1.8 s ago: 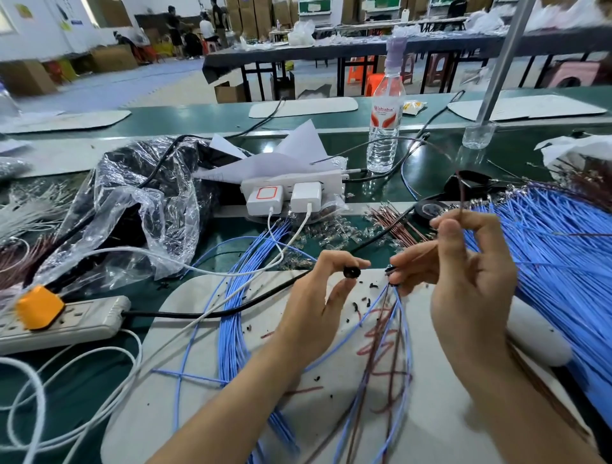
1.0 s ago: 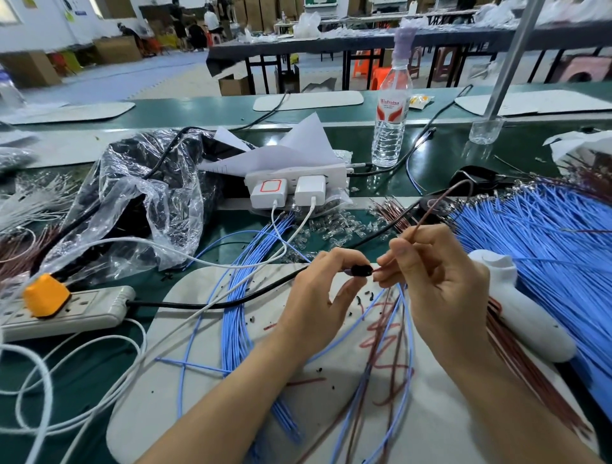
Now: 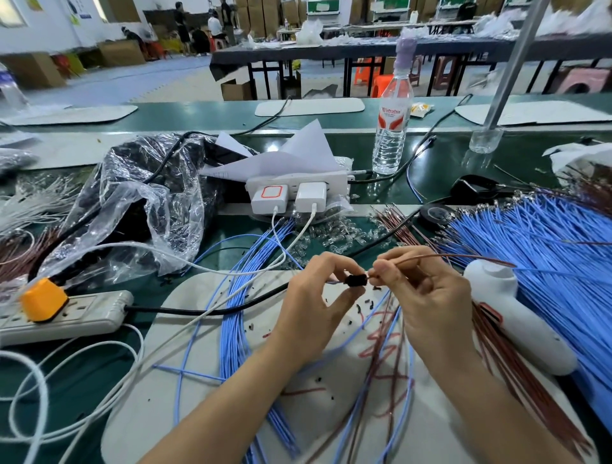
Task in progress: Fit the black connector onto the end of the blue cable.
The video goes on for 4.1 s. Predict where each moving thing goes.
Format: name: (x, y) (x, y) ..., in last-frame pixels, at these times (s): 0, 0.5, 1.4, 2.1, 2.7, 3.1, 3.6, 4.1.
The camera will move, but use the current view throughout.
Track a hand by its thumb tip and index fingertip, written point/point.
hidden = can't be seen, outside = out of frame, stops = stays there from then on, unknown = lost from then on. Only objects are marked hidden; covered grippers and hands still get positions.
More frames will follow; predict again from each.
small black connector: (356, 280) (360, 287) hidden hidden (374, 287) (373, 285) (377, 287) (364, 282)
single brown wire: (440, 255) (428, 253) (328, 341) (347, 334) (380, 374) (380, 378) (374, 383) (371, 379)
left hand: (361, 286)/(361, 271) (369, 294)/(369, 261) (323, 254)/(330, 241) (331, 256)/(334, 241) (373, 289)/(376, 269) (373, 288)/(374, 272) (377, 294)/(377, 278) (367, 285)/(365, 271)
right hand: (378, 260)/(380, 265) (363, 272)/(368, 276) (331, 392)/(332, 398) (335, 340)/(353, 345) (360, 300)/(372, 296) (360, 299)/(377, 301) (361, 295)/(368, 294) (355, 291)/(362, 285)

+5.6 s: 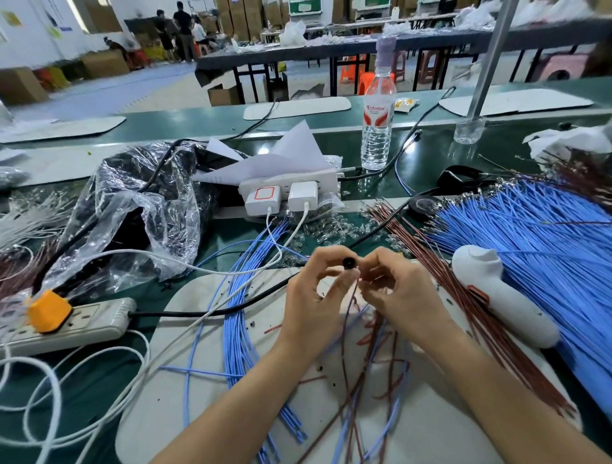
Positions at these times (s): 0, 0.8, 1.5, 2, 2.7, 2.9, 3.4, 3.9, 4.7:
small black connector: (349, 263) (319, 246) (344, 264) (352, 264) (358, 269) (357, 268) (352, 264) (348, 264) (349, 269)
single brown wire: (344, 354) (336, 341) (334, 355) (331, 365) (326, 368) (314, 369) (309, 373) (302, 377) (291, 382)
single blue cable: (251, 241) (230, 230) (243, 231) (247, 235) (251, 240) (248, 241) (244, 233) stops
tiny clear glass bulb: hidden hidden hidden hidden hidden hidden (382, 244) (357, 258) (358, 264)
left hand: (355, 268)/(357, 255) (328, 251)/(329, 242) (354, 270)/(351, 249) (344, 269)/(344, 261) (357, 274)/(359, 273) (359, 277)/(361, 279) (351, 270)/(356, 246) (352, 268)/(357, 249) (355, 273)/(356, 267)
right hand: (361, 285)/(360, 279) (334, 248)/(329, 245) (363, 265)/(353, 259) (347, 266)/(352, 255) (351, 267)/(360, 266) (350, 268)/(356, 266) (384, 243)/(371, 231) (359, 259)/(360, 249) (367, 265)/(367, 262)

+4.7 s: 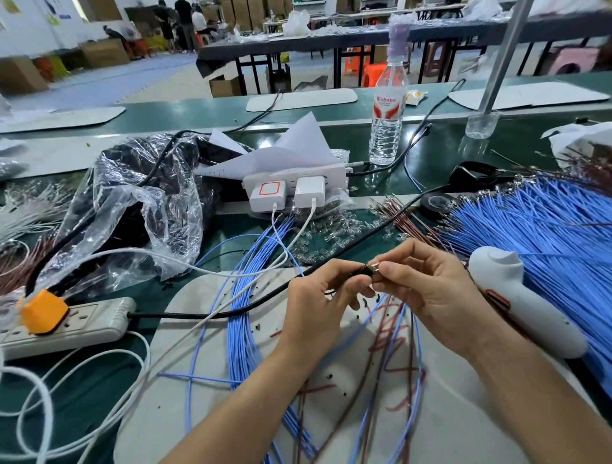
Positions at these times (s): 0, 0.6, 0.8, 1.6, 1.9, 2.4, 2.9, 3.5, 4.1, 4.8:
small black connector: (364, 273) (369, 279) (371, 280) (356, 264) (364, 270) (383, 281) (381, 277) (376, 281) (363, 272) (359, 269)
single brown wire: (303, 394) (302, 397) (303, 399) (313, 389) (311, 389) (316, 390) (315, 389) (312, 397) (312, 393) (317, 390)
single blue cable: (253, 234) (252, 234) (252, 234) (254, 224) (254, 224) (258, 234) (252, 234) (253, 233) (252, 224) (253, 220)
tiny clear glass bulb: (375, 268) (379, 276) (381, 278) (373, 262) (379, 270) (392, 275) (391, 273) (393, 264) (395, 255) (371, 267)
left hand: (371, 277)/(372, 271) (372, 284)/(378, 278) (374, 283)/(380, 273) (349, 271)/(364, 257) (362, 275)/(376, 264) (377, 283)/(387, 265) (377, 283)/(386, 271) (371, 285)/(378, 273) (365, 277)/(371, 272) (355, 275)/(362, 262)
right hand: (384, 269)/(384, 265) (387, 274)/(381, 270) (386, 277)/(389, 276) (380, 257)/(378, 255) (379, 260)/(380, 261) (388, 264)/(390, 272) (391, 262)/(400, 271) (387, 273)/(399, 274) (401, 248)/(403, 248) (374, 266)/(374, 265)

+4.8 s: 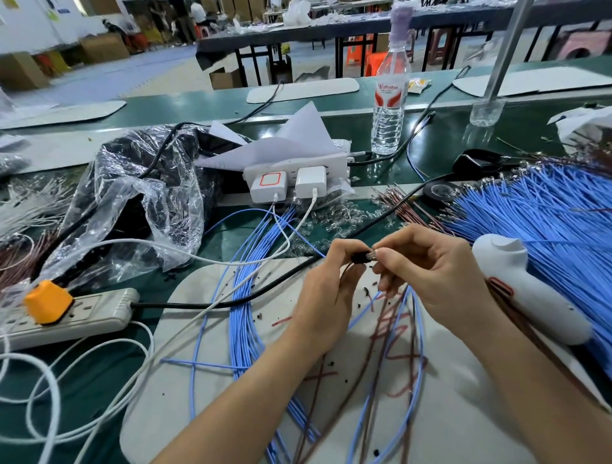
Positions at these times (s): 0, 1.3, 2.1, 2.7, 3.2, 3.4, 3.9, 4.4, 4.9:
small black connector: (361, 257) (373, 270) (373, 265) (375, 271) (370, 264) (362, 253) (369, 261) (365, 266) (368, 272)
single brown wire: (318, 378) (314, 378) (316, 378) (316, 380) (311, 382) (305, 382) (310, 381) (296, 401) (290, 413)
tiny clear glass bulb: (372, 255) (384, 265) (383, 263) (387, 267) (395, 251) (395, 245) (385, 255) hidden hidden
left hand: (357, 264)/(363, 251) (371, 276)/(365, 266) (368, 272)/(371, 262) (373, 276)/(382, 263) (372, 269)/(377, 258) (358, 260)/(371, 244) (376, 271)/(382, 252) (367, 270)/(371, 253) (374, 276)/(377, 258)
right hand: (375, 254)/(375, 253) (387, 262)/(388, 269) (384, 262)/(387, 264) (385, 262)/(390, 264) (396, 244)/(401, 248) (397, 240)/(399, 238) (394, 247)/(395, 258) (374, 257)/(384, 267) (375, 266)/(385, 276)

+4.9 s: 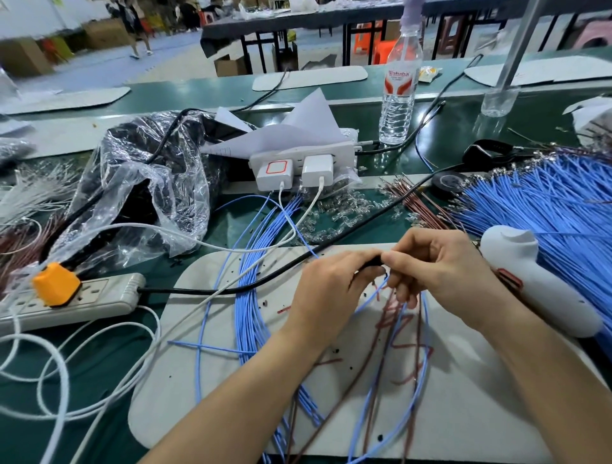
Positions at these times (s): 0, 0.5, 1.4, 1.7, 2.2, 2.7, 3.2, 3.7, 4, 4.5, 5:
small black connector: (374, 261) (386, 272) (361, 244) (365, 246) (374, 258) (375, 264) (378, 266) (390, 262) (385, 257) (380, 253) (375, 249)
single brown wire: (295, 398) (293, 402) (309, 367) (311, 368) (303, 375) (315, 369) (319, 368) (325, 368) (320, 368) (322, 366) (314, 370)
tiny clear glass bulb: hidden hidden (404, 226) (386, 240) hidden hidden hidden hidden hidden hidden hidden
left hand: (380, 265)/(384, 247) (389, 276)/(389, 258) (362, 250)/(370, 237) (368, 253)/(376, 236) (385, 268)/(377, 259) (384, 270)/(381, 256) (385, 270)/(382, 261) (392, 264)/(397, 247) (391, 258)/(398, 245) (384, 253)/(392, 244) (383, 256)/(386, 232)
right hand: (382, 256)/(391, 265) (386, 264)/(393, 272) (408, 223)/(411, 218) (397, 236)/(393, 238) (383, 237)/(395, 255) (382, 251)/(395, 266) (383, 252)/(396, 267) (405, 250)/(363, 258) (413, 244)/(367, 259) (394, 230)/(358, 246) (392, 238)/(383, 235)

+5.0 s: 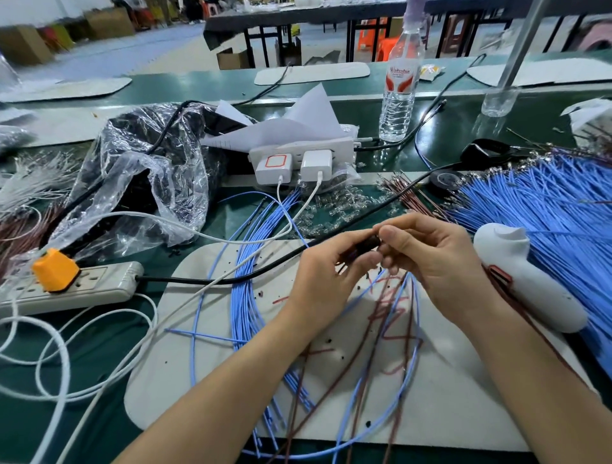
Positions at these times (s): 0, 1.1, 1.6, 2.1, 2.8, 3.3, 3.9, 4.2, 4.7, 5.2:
small black connector: (368, 244) (378, 257) (372, 252) (365, 250) (363, 240) (368, 246) (379, 256) (383, 256) (383, 257) (383, 263)
single brown wire: (305, 360) (303, 357) (304, 356) (308, 354) (325, 342) (307, 355) (306, 357) (310, 357) stops
left hand: (376, 251)/(380, 228) (377, 265)/(379, 260) (379, 254)/(384, 247) (371, 249)/(378, 233) (359, 247)/(372, 232) (369, 253)/(378, 238) (373, 266)/(379, 254) (378, 269)/(380, 255) (378, 267)/(381, 254) (378, 270)/(379, 260)
right hand: (384, 233)/(376, 231) (385, 249)/(379, 252) (377, 244)/(377, 247) (392, 232)/(385, 236) (388, 233)/(386, 226) (382, 240)/(382, 237) (395, 245)/(392, 250) (395, 244)/(402, 249) (395, 249)/(396, 251) (393, 257)/(398, 260)

